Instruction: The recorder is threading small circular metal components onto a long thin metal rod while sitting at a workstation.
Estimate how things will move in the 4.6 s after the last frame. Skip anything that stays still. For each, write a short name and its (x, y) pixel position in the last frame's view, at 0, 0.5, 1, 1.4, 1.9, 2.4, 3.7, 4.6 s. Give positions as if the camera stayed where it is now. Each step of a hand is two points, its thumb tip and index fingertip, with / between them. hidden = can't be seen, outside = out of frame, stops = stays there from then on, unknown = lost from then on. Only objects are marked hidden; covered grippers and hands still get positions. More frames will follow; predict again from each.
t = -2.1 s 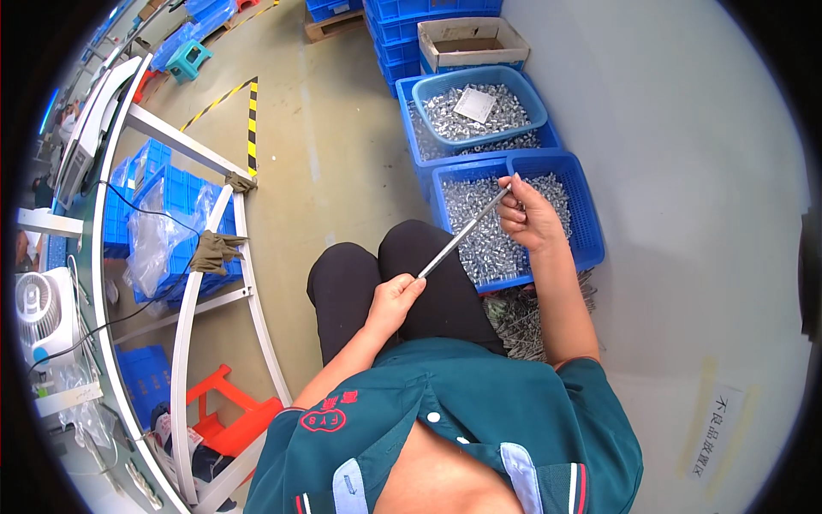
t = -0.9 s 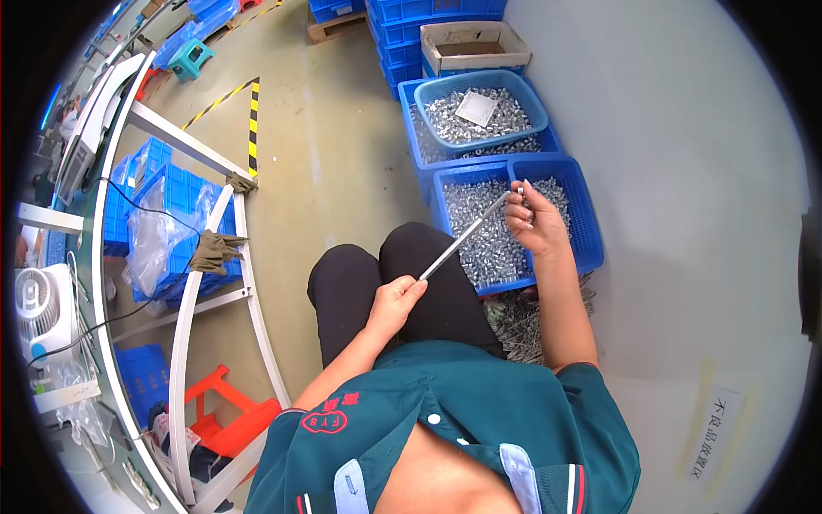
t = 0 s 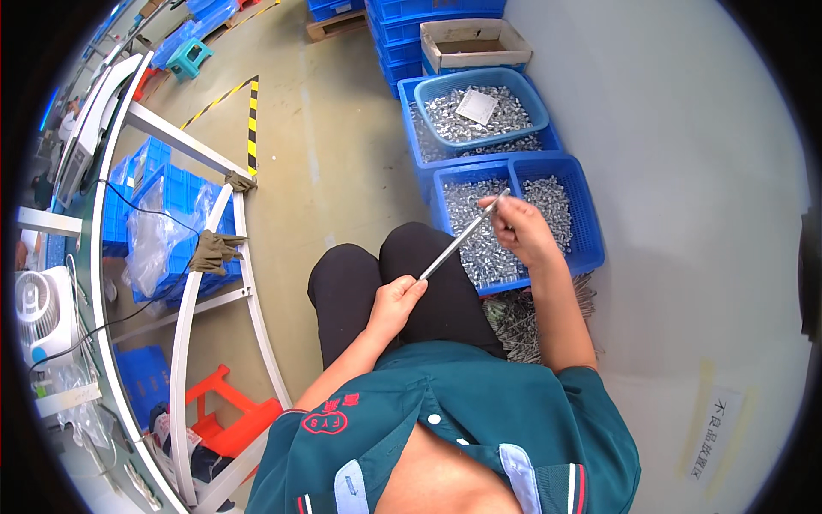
right hand: (501, 202)/(482, 206) (525, 189)/(515, 193) (517, 190)/(515, 194) (496, 214)/(488, 211) (526, 194)/(517, 197) (512, 195)/(514, 198) (530, 190)/(518, 195) (501, 200)/(489, 207)

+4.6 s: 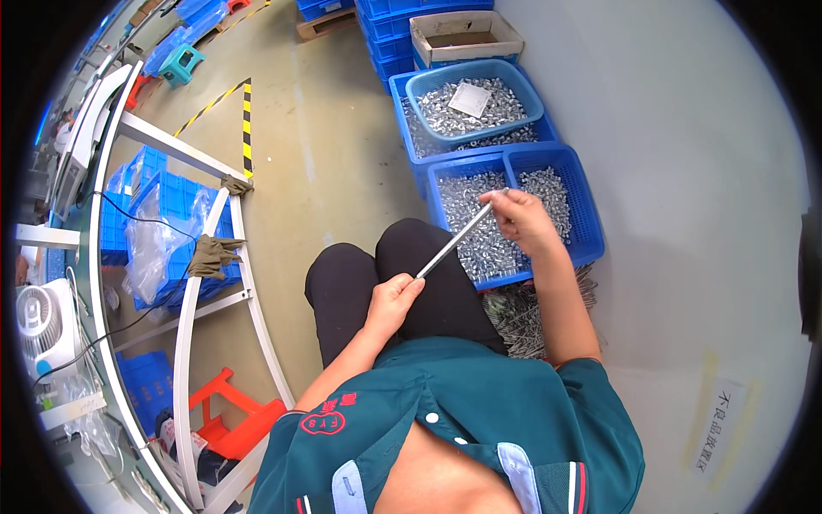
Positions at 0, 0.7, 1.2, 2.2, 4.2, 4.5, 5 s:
long thin metal rod: (461, 234) (461, 233) (462, 234) (465, 236) (462, 237) (460, 234) (508, 207)
stack of small metal rings: (457, 238) (458, 236) (460, 236) (462, 238) (462, 237) (460, 234) (511, 203)
right hand: (496, 194)/(484, 201) (520, 183)/(511, 191) (500, 189)/(499, 190) (516, 179)/(509, 188) (516, 185)/(514, 188) (502, 193)/(498, 190) (474, 253)/(462, 251)

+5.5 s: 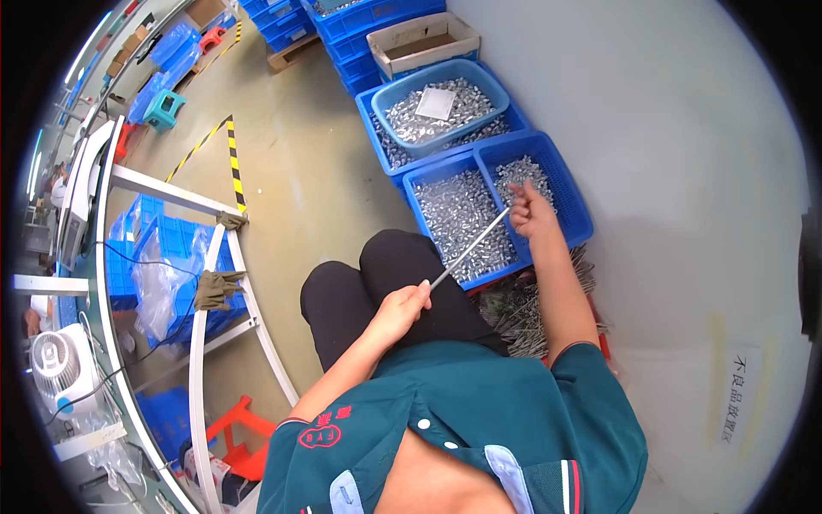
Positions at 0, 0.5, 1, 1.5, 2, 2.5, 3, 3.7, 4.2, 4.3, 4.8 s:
long thin metal rod: (470, 248) (440, 231) (436, 231) (434, 229) (427, 230) (431, 236) (430, 237) (431, 229) (433, 231) (434, 231) (428, 226)
handful of small metal rings: hidden hidden hidden (468, 229) (473, 218) (478, 203) stops
left hand: (428, 281)/(427, 303) (398, 277)/(402, 303) (395, 275)/(400, 303) (394, 277)/(398, 302) (390, 279)/(397, 303) (397, 288)/(398, 309) (397, 286)/(393, 302) stops
right hand: (525, 181)/(512, 189) (466, 223)/(474, 213) (441, 236)/(449, 224) (456, 205)/(453, 215) (465, 200)/(458, 203) (469, 184)/(457, 183) (458, 188)/(454, 190) (472, 179)/(460, 183) (473, 168)/(462, 178) (470, 169)/(460, 180) (470, 175)/(457, 180)

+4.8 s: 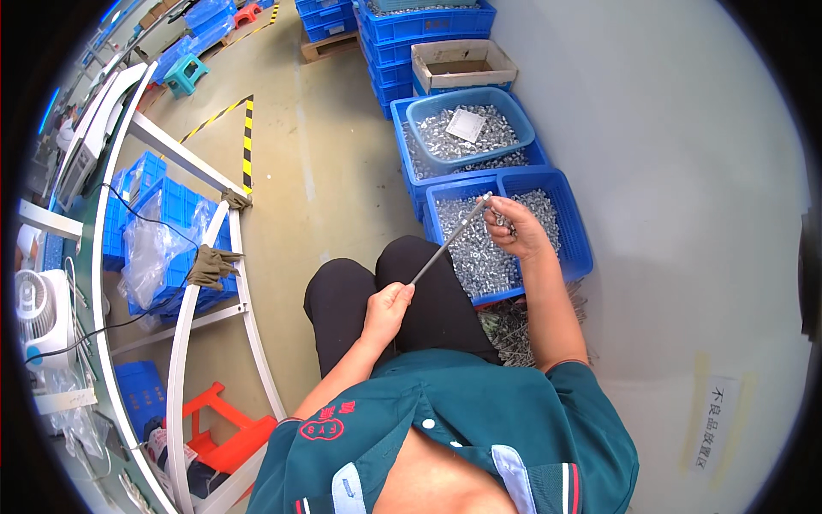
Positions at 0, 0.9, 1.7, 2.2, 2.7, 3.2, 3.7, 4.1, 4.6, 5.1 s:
handful of small metal rings: (506, 225) (511, 219) (512, 216) (507, 218) (508, 219) (514, 221) (515, 222) (511, 227) (497, 239) (492, 237)
right hand: (498, 199)/(486, 201) (506, 193)/(494, 197) (509, 194)/(498, 196) (503, 197)/(493, 202) (504, 197)/(487, 196) (509, 196)/(499, 197) (510, 197)/(499, 199) (501, 202)/(487, 203) (489, 218)/(481, 220) (495, 216)/(482, 217)

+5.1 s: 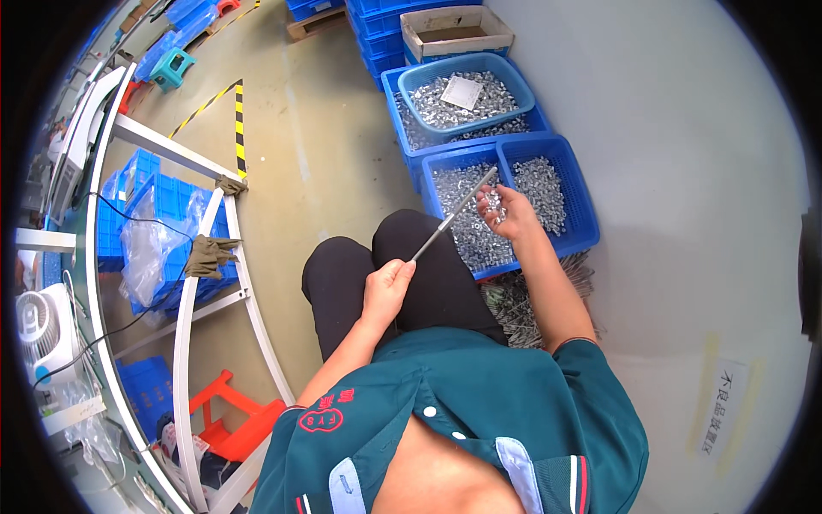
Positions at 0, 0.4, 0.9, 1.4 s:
handful of small metal rings: (496, 208) (505, 198) (524, 181) (520, 179)
right hand: (497, 185)/(484, 187) (504, 175)/(494, 179) (526, 156)/(516, 158) (525, 156)/(515, 155)

